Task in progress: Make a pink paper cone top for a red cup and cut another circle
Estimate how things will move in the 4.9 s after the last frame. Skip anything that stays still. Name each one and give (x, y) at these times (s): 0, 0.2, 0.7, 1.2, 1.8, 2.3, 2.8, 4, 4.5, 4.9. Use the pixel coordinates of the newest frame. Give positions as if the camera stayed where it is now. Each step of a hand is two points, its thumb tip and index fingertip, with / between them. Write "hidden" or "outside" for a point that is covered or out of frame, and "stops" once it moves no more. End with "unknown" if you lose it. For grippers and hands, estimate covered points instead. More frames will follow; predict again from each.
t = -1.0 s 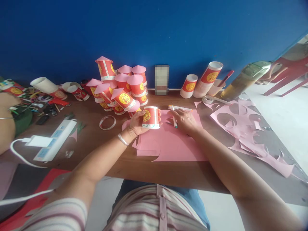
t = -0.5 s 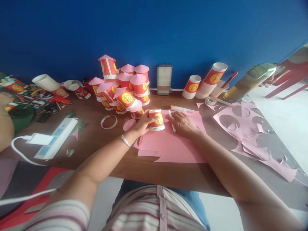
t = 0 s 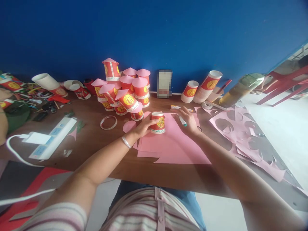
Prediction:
red paper cup with gold emblem: (158, 123) (156, 121) (156, 118) (159, 121) (160, 121) (166, 125) (173, 129) stops
white marker with green end: (182, 120) (189, 123) (178, 138) (178, 137) (179, 136) (181, 123) (185, 123) (182, 114) (186, 111) (186, 114)
left hand: (159, 120)/(162, 115) (158, 120)/(162, 115) (159, 118)/(160, 116) (159, 124)/(162, 115) (166, 128)/(163, 116) (169, 133)/(169, 120) (157, 118)/(160, 116) (157, 118)/(160, 114) (175, 114)/(173, 111) (171, 109)/(170, 108)
right hand: (173, 115)/(170, 112) (176, 117)/(172, 118) (169, 132)/(168, 132) (168, 132)/(166, 129) (170, 131)/(167, 126) (174, 123)/(171, 117) (181, 118)/(178, 117) (179, 119)/(176, 117) (179, 114)/(177, 113) (180, 114)/(176, 110)

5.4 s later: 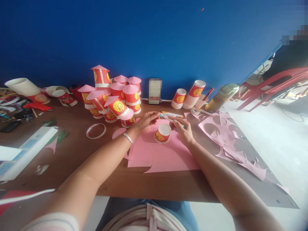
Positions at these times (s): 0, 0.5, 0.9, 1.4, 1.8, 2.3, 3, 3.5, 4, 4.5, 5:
white marker with green end: (173, 121) (173, 120) (168, 117) (167, 120) stops
left hand: (160, 115)/(160, 115) (161, 115)/(161, 117) (161, 117)/(160, 114) (159, 118)/(159, 115) (166, 137)/(167, 123) (157, 126)/(159, 119) (158, 137)/(160, 120) (140, 135)/(140, 129) (119, 141)/(120, 132) (127, 138)/(129, 131) (156, 113)/(158, 111)
right hand: (174, 119)/(167, 118) (174, 117)/(170, 118) (173, 120)/(171, 120) (171, 123)/(170, 122) (170, 126)/(169, 127) (170, 126)/(169, 127) (170, 127)/(169, 126) (170, 127)/(169, 126) (170, 127)/(169, 126) (169, 126)/(169, 126) (172, 115)/(170, 116)

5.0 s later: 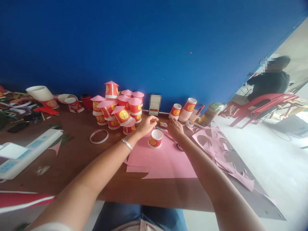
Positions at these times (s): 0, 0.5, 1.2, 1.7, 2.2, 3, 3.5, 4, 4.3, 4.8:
small white glue bottle: (165, 124) (162, 125) (166, 121) (161, 124) (160, 122) (161, 123) (162, 123) (162, 124) (162, 122) (169, 120)
left hand: (156, 123)/(157, 121) (160, 125)/(159, 123) (157, 129)/(158, 129) (157, 132)/(160, 131) (159, 124)/(157, 122) (160, 124)/(159, 123) (161, 124)/(160, 124) (161, 125)/(160, 124) (160, 124)/(159, 117) (162, 148)/(161, 132)
right hand: (169, 125)/(167, 126) (160, 126)/(159, 126) (170, 119)/(168, 124) (166, 121)/(165, 125) (164, 123)/(163, 123) (168, 120)/(170, 132) (167, 120)/(169, 133) (166, 121)/(169, 133) (166, 121)/(167, 124) (173, 116)/(172, 122)

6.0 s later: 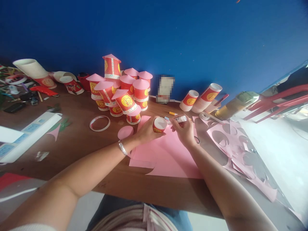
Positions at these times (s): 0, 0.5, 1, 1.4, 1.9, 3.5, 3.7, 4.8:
left hand: (166, 134)/(161, 124) (166, 134)/(163, 124) (167, 137)/(167, 124) (168, 138)/(167, 126) (167, 138)/(167, 125) (168, 139)/(166, 125) (168, 138)/(165, 123) (168, 141)/(168, 122)

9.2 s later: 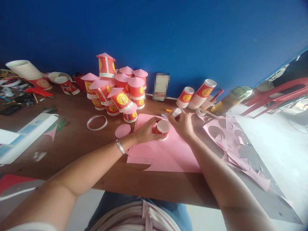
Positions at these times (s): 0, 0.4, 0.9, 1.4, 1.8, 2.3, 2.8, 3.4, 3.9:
red paper cup with gold emblem: (162, 129) (163, 130) (158, 128) (157, 128) (157, 127) hidden hidden (157, 124) (156, 123)
left hand: (167, 137)/(165, 123) (167, 139)/(166, 125) (163, 138)/(162, 120) (161, 134)/(165, 125) (163, 135)/(163, 122) unknown
right hand: (164, 112)/(171, 117) (164, 113)/(173, 119) (171, 108)/(178, 117) (175, 107)/(179, 115) (171, 108)/(175, 115) (161, 116)/(168, 121) (163, 119)/(169, 122) (165, 116)/(170, 120) (170, 112)/(173, 118)

